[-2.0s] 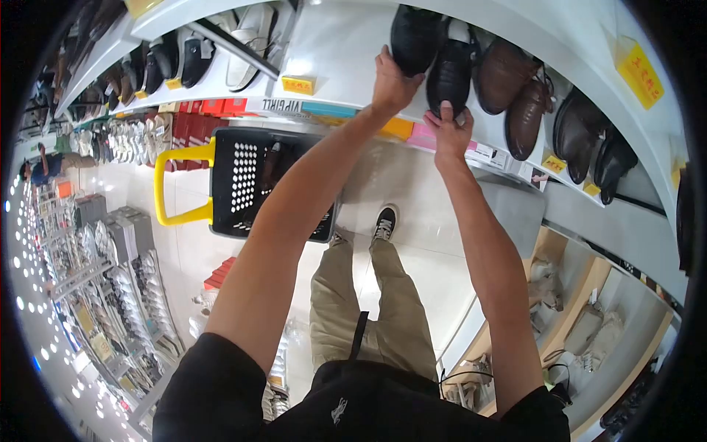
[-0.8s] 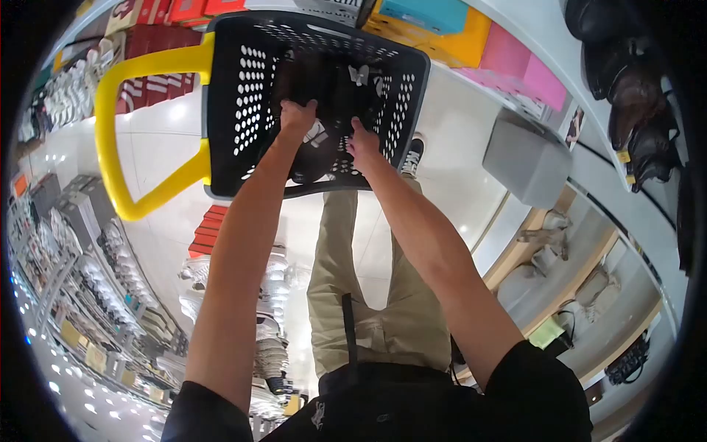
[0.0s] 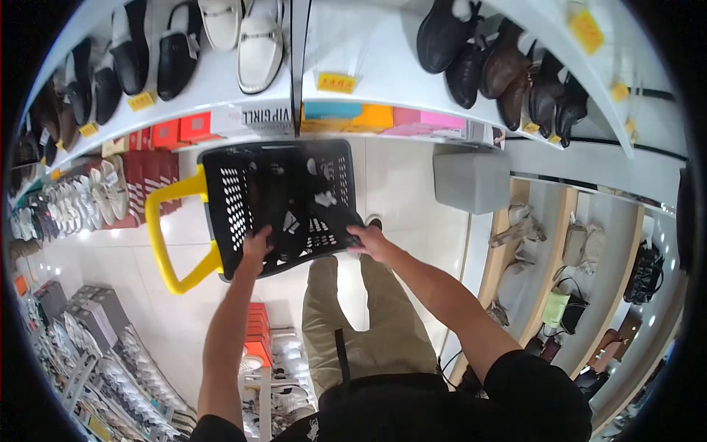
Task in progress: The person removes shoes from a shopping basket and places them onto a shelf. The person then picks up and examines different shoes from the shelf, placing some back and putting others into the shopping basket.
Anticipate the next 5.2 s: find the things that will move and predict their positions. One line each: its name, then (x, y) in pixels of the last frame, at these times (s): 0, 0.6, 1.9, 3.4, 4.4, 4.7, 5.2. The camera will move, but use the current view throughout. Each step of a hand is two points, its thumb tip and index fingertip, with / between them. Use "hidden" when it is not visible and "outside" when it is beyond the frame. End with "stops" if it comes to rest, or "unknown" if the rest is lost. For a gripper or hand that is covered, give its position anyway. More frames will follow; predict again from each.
black leather shoe: (268, 199) (340, 250) (401, 87) (347, 22) (353, 30) stops
black leather shoe with white tag: (329, 207) (410, 223) (408, 15) (408, 15) (407, 45) (409, 52) (404, 51)
left hand: (269, 227)/(265, 226) (325, 297)/(328, 281) (398, 178)/(373, 154) (342, 84)/(317, 66) (354, 84)/(316, 64) (351, 85)/(314, 65) (333, 120)/(305, 97)
right hand: (348, 228)/(348, 230) (414, 255)/(405, 247) (376, 135)/(395, 117) (330, 40)/(373, 31) (383, 87)/(417, 60) (383, 90)/(421, 65) (395, 180)/(410, 156)

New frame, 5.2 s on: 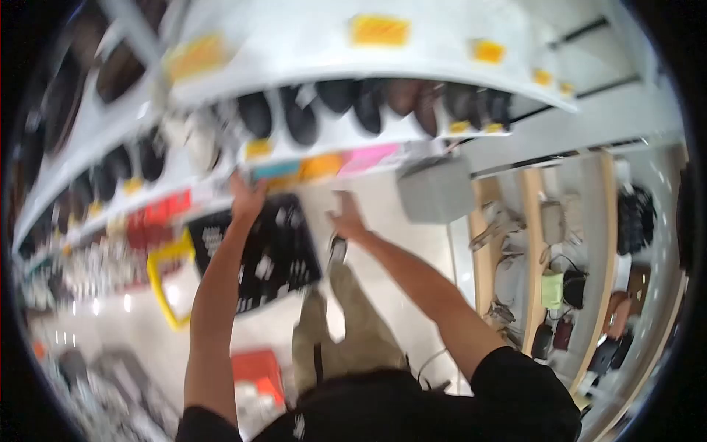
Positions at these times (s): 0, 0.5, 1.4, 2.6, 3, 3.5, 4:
black loafer with tan lining: hidden hidden (246, 282) (331, 328) (417, 329) (459, 319) (468, 188)
black loafer with white tag: (264, 271) (264, 271) (267, 271) (356, 306) (443, 309) (472, 295) (491, 195)
left hand: (263, 182)/(241, 169) (288, 369)/(286, 368) (255, 286)/(236, 290) (338, 342)/(336, 332) (417, 340)/(412, 330) (458, 333)/(432, 316) (441, 272)/(349, 214)
right hand: (328, 215)/(336, 192) (413, 351)/(412, 353) (264, 285)/(278, 287) (374, 326)/(364, 315) (457, 327)/(440, 317) (486, 318)/(470, 301) (516, 264)/(488, 215)

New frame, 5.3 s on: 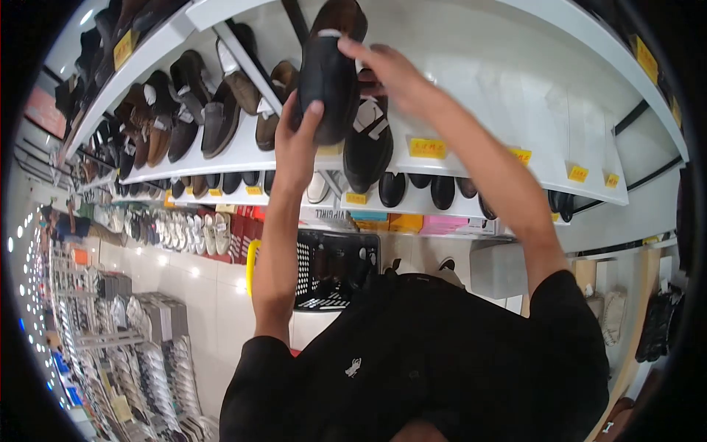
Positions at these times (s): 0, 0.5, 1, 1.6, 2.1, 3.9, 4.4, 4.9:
left hand: (316, 105)/(304, 93) (330, 101)/(295, 88) (330, 130)/(304, 115) (332, 128)/(308, 115) (347, 164)/(325, 144) (378, 216)/(362, 199) (346, 397)/(346, 400) (330, 310)/(331, 311)
right hand: (346, 51)/(367, 55) (320, 35)/(324, 45) (307, 56)/(340, 59) (308, 55)/(335, 57) (361, 127)/(365, 97) (390, 188)/(392, 166) (464, 370)/(464, 372) (395, 328)/(395, 329)

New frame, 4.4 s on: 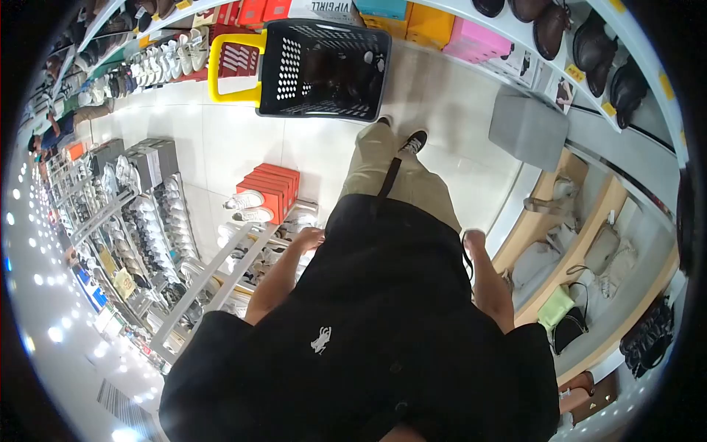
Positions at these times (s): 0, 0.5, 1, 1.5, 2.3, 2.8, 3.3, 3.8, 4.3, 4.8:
brown lace-up shoe: (320, 69) (320, 69) (314, 65) (297, 74) (303, 120) (429, 132) (486, 64) outside hidden hidden
brown lace-up shoe: hidden hidden (330, 69) (332, 66) (366, 120) (475, 186) (587, 124) hidden hidden hidden
left hand: (324, 229)/(324, 233) (316, 115)/(317, 117) (309, 74)/(313, 79) (289, 83)/(296, 87) (298, 143)/(308, 144) (410, 194)/(418, 171) (475, 159)/(471, 107) outside outside outside
right hand: (465, 228)/(464, 231) (395, 148)/(395, 150) (321, 98)/(323, 101) (329, 73)/(332, 80) (376, 156)/(364, 156) (447, 245)/(460, 210) (541, 209)/(553, 160) unknown

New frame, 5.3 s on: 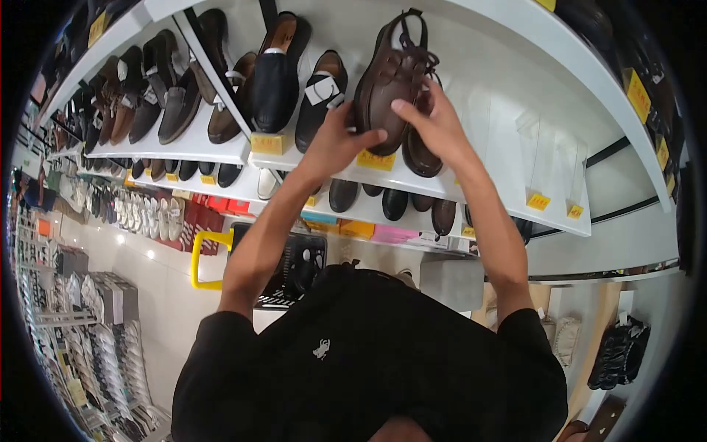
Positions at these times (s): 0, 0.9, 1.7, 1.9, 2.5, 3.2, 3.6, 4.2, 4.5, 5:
brown lace-up shoe: (423, 149) (423, 149) (432, 123) (430, 125) (435, 134) hidden hidden hidden hidden hidden
black lace-up shoe: hidden hidden hidden hidden hidden hidden hidden (299, 271) (300, 270) (277, 266)
left hand: (382, 136)/(366, 106) (381, 128)/(358, 100) (398, 154)/(361, 109) (397, 154)/(361, 112) (384, 189)/(368, 159) (292, 388)/(287, 389) (286, 324)/(288, 323) (295, 291)/(291, 289) (308, 282)/(295, 283) (279, 275)/(279, 278)
right hand: (396, 106)/(412, 79) (393, 110)/(418, 84) (412, 168)/(431, 142) (411, 167)/(429, 142) (412, 183)/(434, 164) (417, 399)/(417, 401) (366, 335)/(365, 336) (300, 312)/(301, 305) (297, 303)/(297, 299) (322, 290)/(319, 286)

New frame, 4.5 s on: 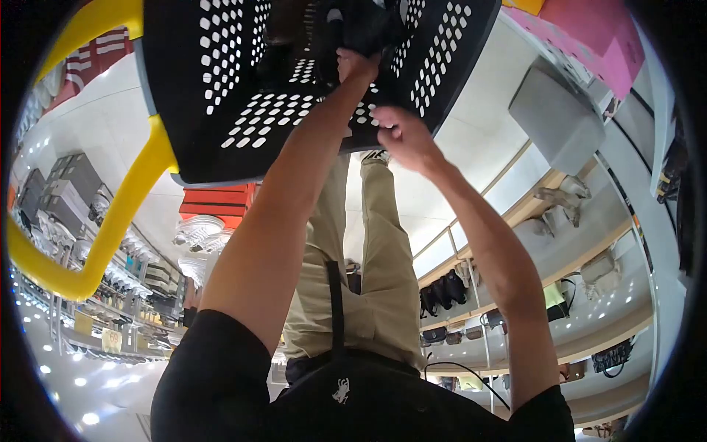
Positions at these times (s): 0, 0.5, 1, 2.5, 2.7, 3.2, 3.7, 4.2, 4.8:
black lace-up shoe: (362, 28) (315, 25) (317, 35) (607, 394) hidden hidden hidden hidden hidden
black lace-up shoe: hidden (384, 36) (376, 19) (616, 397) hidden hidden hidden hidden hidden
left hand: (380, 55)/(341, 53) (320, 50)/(315, 53) (305, 39)/(309, 55) (565, 409)/(579, 390) (599, 409)/(619, 388) unknown
right hand: (381, 133)/(376, 117) (384, 60)/(377, 51) (396, 47)/(382, 45) (586, 393)/(597, 374) unknown

